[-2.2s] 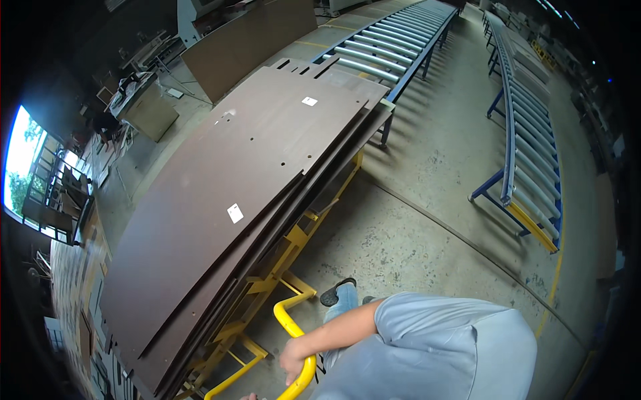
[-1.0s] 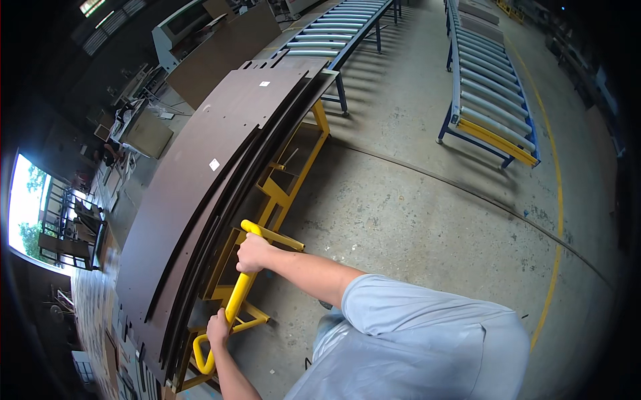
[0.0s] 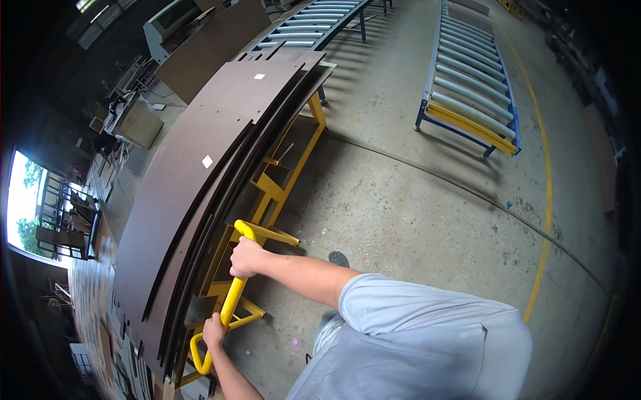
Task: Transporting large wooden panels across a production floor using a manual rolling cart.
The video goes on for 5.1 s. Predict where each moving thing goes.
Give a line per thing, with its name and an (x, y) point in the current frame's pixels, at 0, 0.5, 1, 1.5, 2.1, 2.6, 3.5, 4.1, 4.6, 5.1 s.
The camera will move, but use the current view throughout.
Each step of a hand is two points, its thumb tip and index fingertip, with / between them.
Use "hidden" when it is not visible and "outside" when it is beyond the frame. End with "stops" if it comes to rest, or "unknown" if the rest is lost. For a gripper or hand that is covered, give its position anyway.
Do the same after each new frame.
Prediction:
yellow roller cart: (245, 218) (238, 250) (205, 305) (230, 306) (213, 273) (229, 269) (225, 303) (206, 282) (233, 289) (266, 316)
stack of brown wooden panels: (195, 162) (167, 199) (148, 267) (173, 266) (156, 224) (164, 211) (150, 249) (146, 217) (157, 226) (176, 261)
left hand: (219, 317)/(221, 323) (229, 327)/(231, 331) (223, 339)/(229, 350) (214, 329)/(219, 337) (220, 342)/(225, 352) (215, 358)/(221, 366) (216, 367)/(222, 371) (226, 388)/(234, 396) (220, 382)/(221, 383) (238, 396)/(236, 396)
right hand: (239, 272)/(248, 269) (251, 279)/(261, 274) (248, 278)/(264, 269) (249, 263)/(252, 259) (251, 282)/(264, 279) (246, 302)/(259, 299) (247, 307)/(260, 300) (252, 337)/(274, 329) (243, 333)/(257, 323) (273, 350)/(283, 342)

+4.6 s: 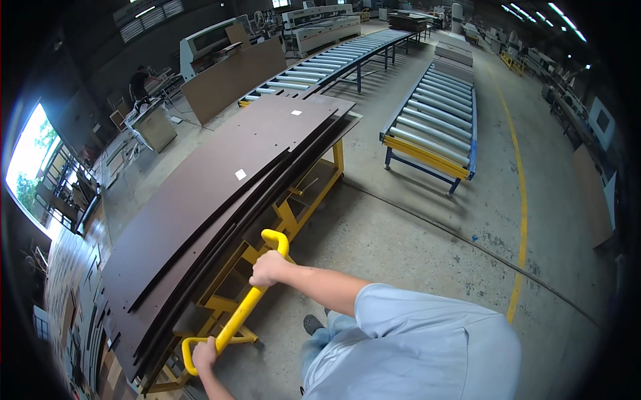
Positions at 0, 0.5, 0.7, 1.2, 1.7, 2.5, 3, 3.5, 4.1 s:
yellow roller cart: (250, 252) (260, 263) (268, 268) (285, 283) (305, 297) (345, 320) (370, 330) (382, 345) (347, 375)
stack of brown wooden panels: (205, 190) (220, 213) (234, 208) (257, 222) (287, 260) (362, 292) (398, 305) (401, 326) outside
left hand: (211, 344)/(210, 348) (225, 361)/(223, 363) (239, 377)/(238, 381) outside outside outside outside outside outside
right hand: (255, 281)/(266, 279) (278, 295)/(285, 293) (298, 312)/(306, 310) (347, 340)/(353, 336) (378, 351)/(384, 346) (445, 378)/(448, 376) (473, 386)/(477, 381) (490, 390)/(495, 383) (493, 368)/(494, 360)

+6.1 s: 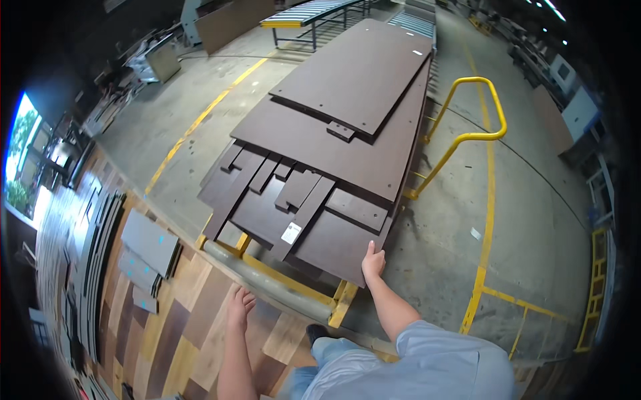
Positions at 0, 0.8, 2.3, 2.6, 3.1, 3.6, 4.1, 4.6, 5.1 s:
stack of brown wooden panels: (340, 115) (318, 98) (222, 124) (222, 124) (225, 76) (298, 42) (329, 22) (347, 8) outside
left hand: (242, 290)/(242, 287) (247, 212)/(248, 223) (153, 248)/(156, 248) (171, 218)/(176, 216) (182, 168)/(184, 169) (285, 88)/(285, 94) (297, 71)/(290, 77) (311, 55)/(304, 62) (324, 40)/(316, 46)
right hand: (374, 241)/(378, 252) (388, 248)/(386, 261) (189, 275)/(196, 274) (201, 241)/(209, 239) (238, 145)/(252, 141) (257, 142)/(267, 129) (263, 121)/(275, 107) (283, 99)/(294, 91) (299, 73)/(310, 65)

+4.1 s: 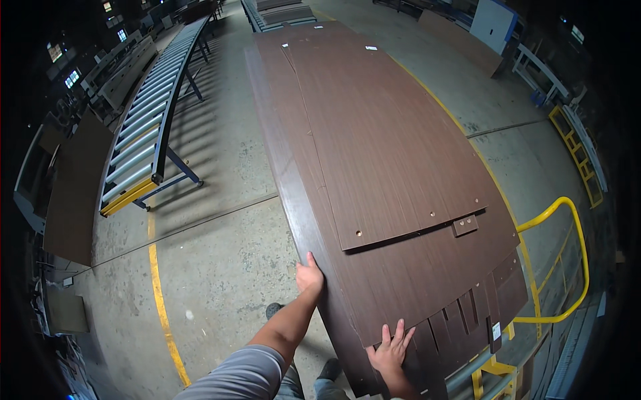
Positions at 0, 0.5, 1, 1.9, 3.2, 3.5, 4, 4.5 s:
stack of brown wooden panels: (381, 160) (341, 114) (329, 85) (325, 65) (284, 41) (279, 39) (302, 41) (318, 49)
left hand: (310, 254)/(299, 266) (300, 218)/(291, 233) (286, 184)/(277, 199) (273, 162)/(268, 177) (270, 112)/(267, 126) (266, 105)/(262, 118) (258, 92)/(257, 109) (261, 93)/(260, 110)
right hand: (370, 346)/(387, 325) (364, 306)/(376, 287) (343, 260)/(351, 239) (320, 218)/(330, 203) (310, 144)/(312, 122) (302, 130)/(305, 110) (281, 114)/(288, 96) (280, 117)/(288, 101)

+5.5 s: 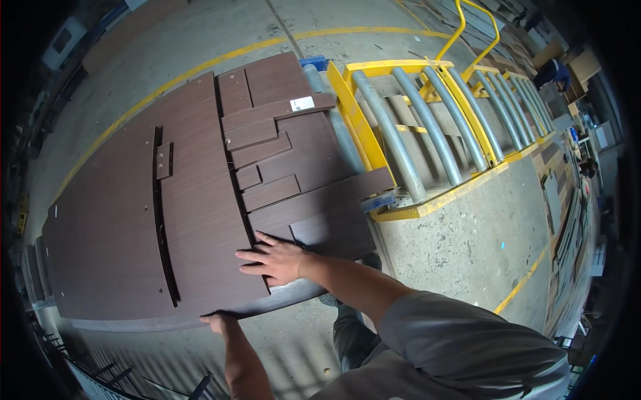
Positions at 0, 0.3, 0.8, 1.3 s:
stack of brown wooden panels: (165, 210) (156, 214) (138, 237) (141, 239)
left hand: (200, 317)/(219, 316) (201, 317)/(223, 314) (211, 312)/(227, 313) (212, 310)/(229, 314)
right hand: (267, 282)/(243, 270) (273, 280)/(246, 269) (278, 272)/(256, 264) (278, 266)/(254, 258)

